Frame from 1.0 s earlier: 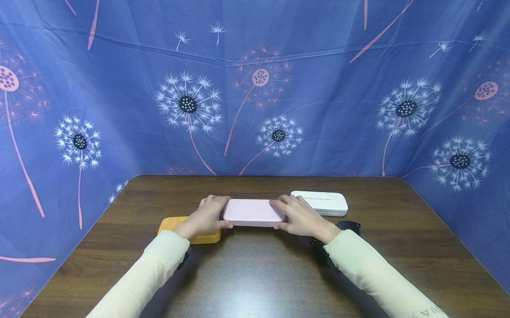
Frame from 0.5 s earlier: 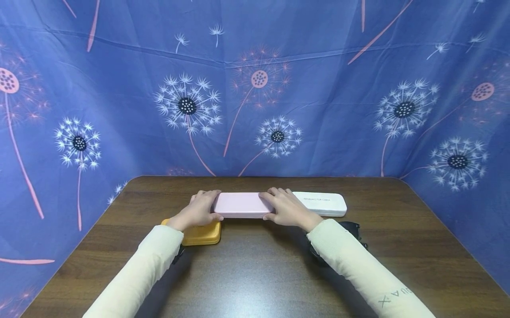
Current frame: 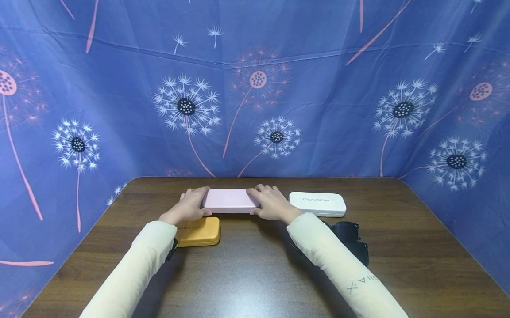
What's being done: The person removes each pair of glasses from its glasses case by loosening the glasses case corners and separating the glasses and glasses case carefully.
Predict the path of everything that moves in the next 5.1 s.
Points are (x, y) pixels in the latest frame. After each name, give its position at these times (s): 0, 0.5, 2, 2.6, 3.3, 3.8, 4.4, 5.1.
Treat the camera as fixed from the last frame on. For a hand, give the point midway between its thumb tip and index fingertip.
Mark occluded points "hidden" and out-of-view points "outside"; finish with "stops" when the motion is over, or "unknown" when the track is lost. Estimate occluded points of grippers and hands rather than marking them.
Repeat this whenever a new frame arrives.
pink glasses case: (231, 200) (222, 202) (218, 204) stops
left hand: (214, 201) (207, 202) (198, 205) (212, 198) (249, 206) (273, 208) (289, 205) (296, 206)
right hand: (252, 203) (244, 205) (241, 207) (260, 203) (295, 199) (317, 201) (336, 203) (341, 206)

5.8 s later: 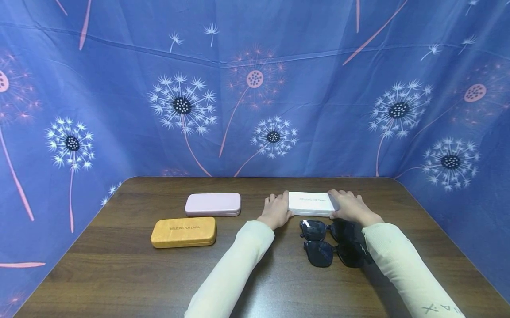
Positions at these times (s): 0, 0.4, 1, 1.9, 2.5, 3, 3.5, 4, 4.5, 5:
white glasses case: (313, 203) (312, 203) (302, 201) (283, 205) (270, 218) (264, 229) (261, 235) stops
left hand: (296, 204) (294, 202) (286, 200) (267, 204) (252, 218) (243, 228) (240, 235) stops
right hand: (335, 205) (334, 204) (326, 202) (308, 206) (295, 220) (288, 231) (284, 239) stops

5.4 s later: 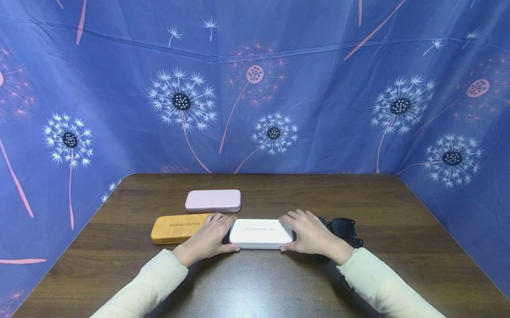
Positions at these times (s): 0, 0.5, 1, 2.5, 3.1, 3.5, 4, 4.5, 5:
right hand: (285, 237) (284, 235) (285, 233) (286, 217) (285, 210) (287, 206) (281, 210) (274, 222) (268, 234)

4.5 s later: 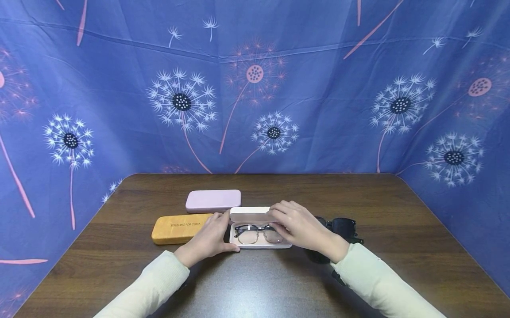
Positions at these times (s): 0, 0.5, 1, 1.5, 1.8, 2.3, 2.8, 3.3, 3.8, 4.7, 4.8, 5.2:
clear-lens eyeglasses: (261, 233) (261, 233) (261, 233) (259, 233) (258, 233) (258, 233) (257, 233) (257, 233) (259, 232) (272, 239) (274, 242) (274, 254)
right hand: (274, 222) (268, 233) (268, 235) (269, 235) (268, 234) (267, 235) (265, 235) (266, 235) (269, 234) (281, 239) (282, 241) (284, 252)

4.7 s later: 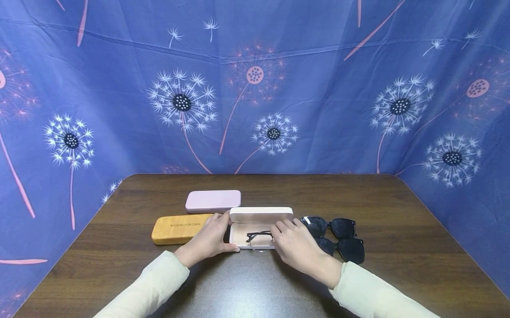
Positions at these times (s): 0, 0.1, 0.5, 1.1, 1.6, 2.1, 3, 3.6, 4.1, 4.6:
clear-lens eyeglasses: (272, 239) (273, 243) (273, 254) (274, 265) stops
right hand: (280, 239) (282, 241) (284, 253) (281, 264) (282, 265) (282, 263) (285, 226) (287, 207) (285, 207) (284, 211)

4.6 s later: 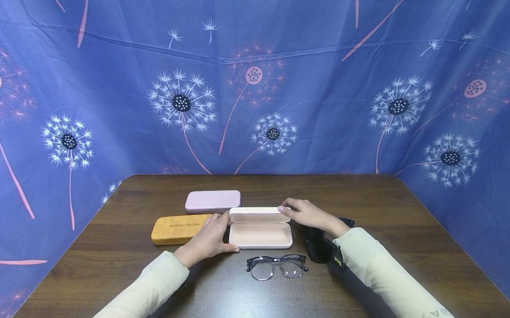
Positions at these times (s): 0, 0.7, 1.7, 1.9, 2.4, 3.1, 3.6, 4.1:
right hand: (284, 211) (284, 214) (284, 223) (284, 226) (284, 229) (286, 238) (285, 236) (284, 234)

